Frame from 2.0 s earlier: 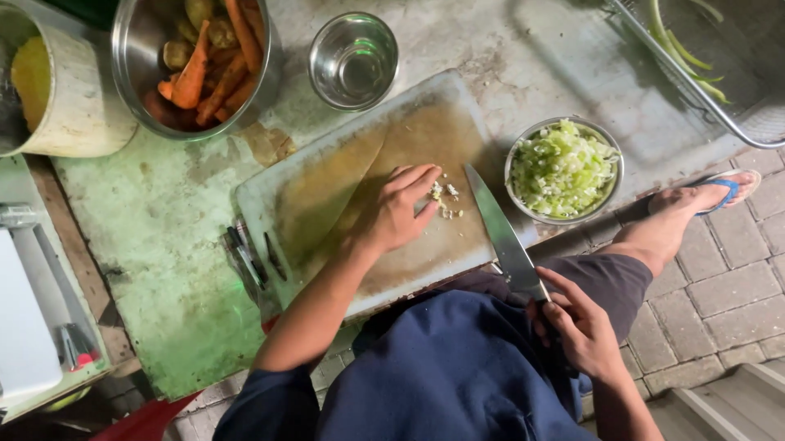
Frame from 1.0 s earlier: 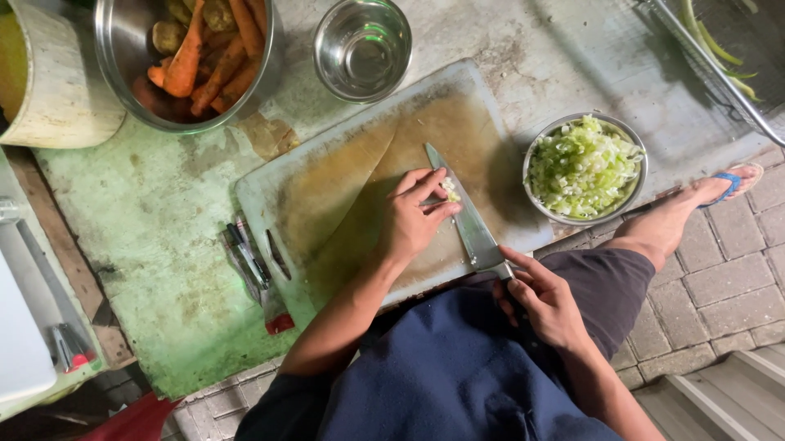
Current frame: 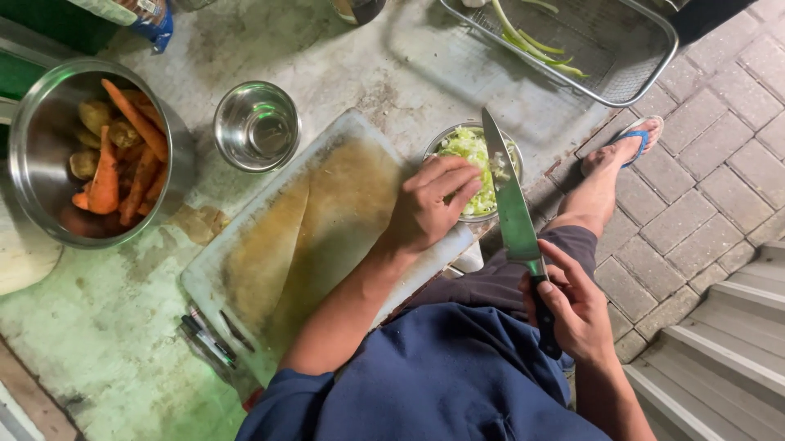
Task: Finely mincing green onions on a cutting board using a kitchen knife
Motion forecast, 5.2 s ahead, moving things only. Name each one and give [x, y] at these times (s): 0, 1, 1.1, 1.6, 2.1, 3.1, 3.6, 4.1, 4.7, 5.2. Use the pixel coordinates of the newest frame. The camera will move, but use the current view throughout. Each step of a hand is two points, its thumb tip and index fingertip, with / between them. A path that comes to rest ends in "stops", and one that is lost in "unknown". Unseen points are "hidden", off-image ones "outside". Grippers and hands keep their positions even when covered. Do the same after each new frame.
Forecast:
chef's knife with black handle: [519, 233] [571, 287] [588, 289] [576, 269] [498, 315] [497, 318] [496, 319] [609, 309] [527, 169] [627, 208]
left hand: [479, 183]/[479, 172] [491, 202]/[487, 162] [487, 190]/[489, 167] [487, 157]/[474, 157] [368, 249]/[372, 242] [387, 260]/[392, 255] [391, 253]/[393, 250] [476, 184]/[474, 181] [494, 210]/[514, 204] [471, 168]/[475, 163]
right hand: [544, 282]/[540, 244] [611, 347]/[599, 304] [619, 343]/[612, 297] [607, 330]/[604, 283] [543, 341]/[519, 314] [538, 337]/[513, 314] [539, 337]/[513, 314] [649, 356]/[633, 310] [556, 233]/[557, 186] [621, 274]/[643, 234]

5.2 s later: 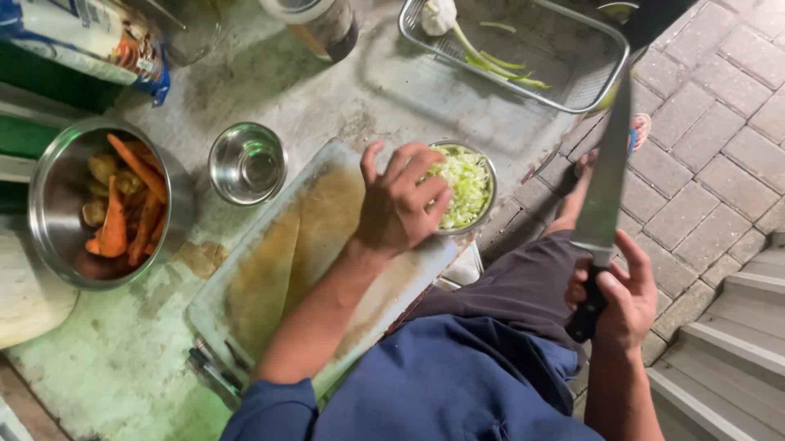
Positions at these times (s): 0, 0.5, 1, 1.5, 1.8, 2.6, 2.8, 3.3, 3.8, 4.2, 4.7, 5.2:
chef's knife with black handle: [601, 208] [628, 224] [632, 210] [630, 219] [626, 225] [429, 269] [420, 265] [403, 259] [413, 287] [420, 297] [420, 297] [411, 283]
long green onion stalk: [475, 55] [489, 60] [542, 23] [328, 112] [308, 262] [292, 282] [283, 268] [266, 256] [272, 255] stops
left hand: [443, 184]/[446, 179] [450, 42]/[481, 49] [487, 25]/[499, 21] [347, 121]/[345, 109] [315, 260]/[317, 246] [355, 262]/[364, 255] [347, 257]/[356, 263] [332, 245]/[335, 255] [331, 246]/[335, 258] [335, 248]/[341, 253] [335, 248]/[342, 253] [332, 251]/[337, 261]
right hand: [602, 274]/[620, 233] [619, 263]/[609, 263] [623, 248]/[617, 239] [618, 260]/[636, 237] [602, 287]/[629, 251] [456, 309]/[443, 264] [447, 307]/[435, 264] [439, 309]/[422, 273] [453, 333]/[432, 303] [458, 345]/[438, 315] [457, 346]/[436, 314] [451, 328]/[427, 299]

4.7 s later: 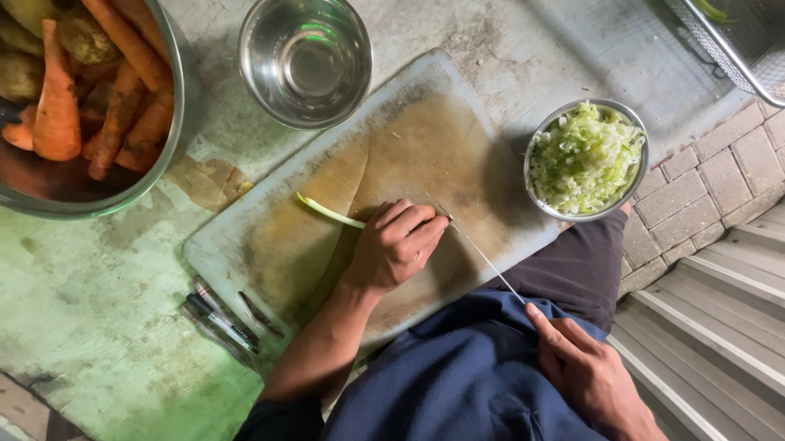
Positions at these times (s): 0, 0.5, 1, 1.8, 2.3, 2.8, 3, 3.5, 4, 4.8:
chef's knife with black handle: [503, 281] [500, 265] [513, 294] [495, 274] [487, 255] [503, 284] [510, 292] [504, 286] [486, 264] [498, 282]
right hand: [543, 343]/[531, 308] [543, 325]/[529, 293] [559, 357]/[546, 326] [536, 337]/[524, 302] [527, 310]/[512, 276] [548, 346]/[531, 312] [555, 356]/[540, 321] [551, 352]/[534, 316] [530, 324]/[515, 286] [544, 347]/[528, 310]

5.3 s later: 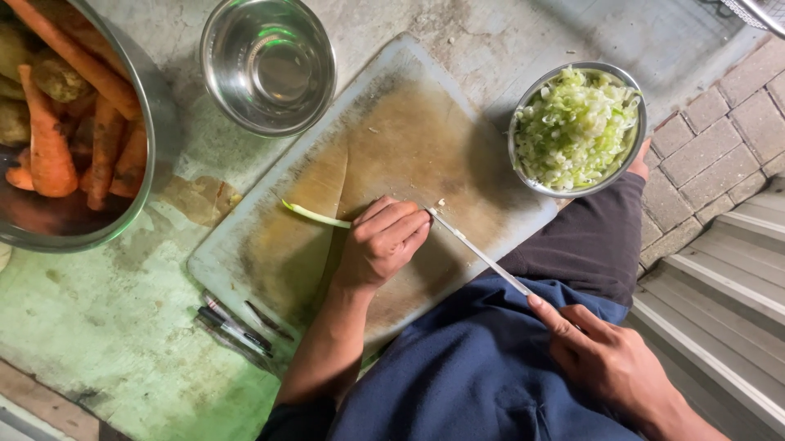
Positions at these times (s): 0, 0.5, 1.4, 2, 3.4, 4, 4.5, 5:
chef's knife with black handle: [504, 273] [476, 248] [508, 278] [495, 266] [504, 277] [487, 250] [509, 270] [520, 278]
long green onion stalk: [355, 225] [356, 226] [347, 242] [347, 242] [345, 247] [357, 249] [370, 244] [370, 244]
left hand: [423, 210]/[426, 220] [420, 207]/[423, 225] [417, 214]/[423, 225] [416, 213]/[419, 232] [412, 216]/[418, 231] [425, 223]/[432, 235] [430, 220]/[440, 231] [439, 220]/[445, 228]
right hand: [553, 337]/[535, 300] [528, 306]/[504, 269] [554, 340]/[538, 303] [543, 327]/[525, 290] [551, 337]/[533, 300] [538, 306]/[517, 275] [557, 331]/[540, 301] [568, 338]/[550, 310]

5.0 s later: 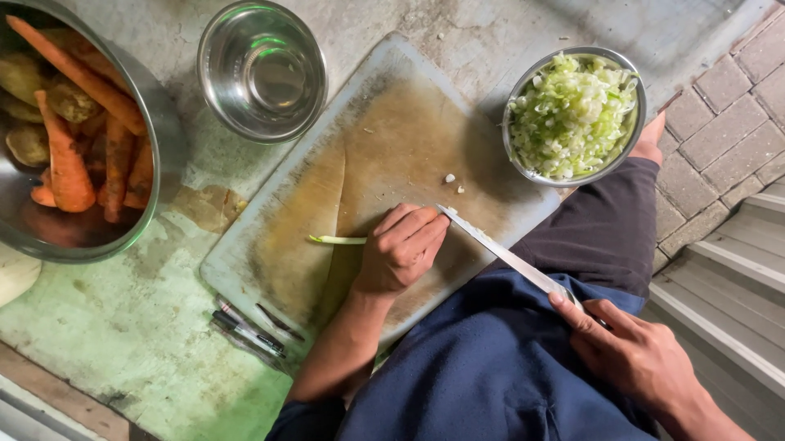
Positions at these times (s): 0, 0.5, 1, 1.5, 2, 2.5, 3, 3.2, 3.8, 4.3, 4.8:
chef's knife with black handle: [527, 269] [505, 248] [515, 260] [529, 274] [502, 254] [513, 256] [524, 270] [514, 262] [517, 258] [517, 268] [507, 260]
right hand: [580, 329]/[559, 300] [559, 302]/[535, 269] [570, 315]/[548, 285] [586, 331]/[562, 301] [554, 310]/[533, 274] [567, 309]/[546, 278] [584, 325]/[559, 295] [572, 320]/[549, 284] [572, 311]/[553, 275] [574, 321]/[553, 288] [564, 311]/[541, 277]

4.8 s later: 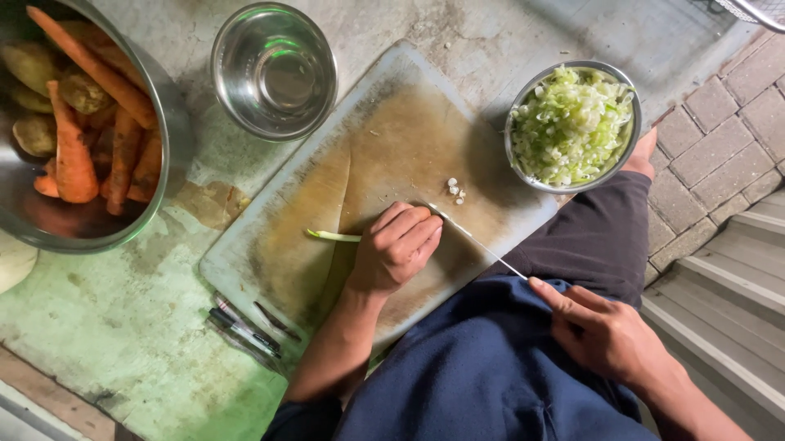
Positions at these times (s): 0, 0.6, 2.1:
chef's knife with black handle: [505, 263] [514, 257] [520, 256]

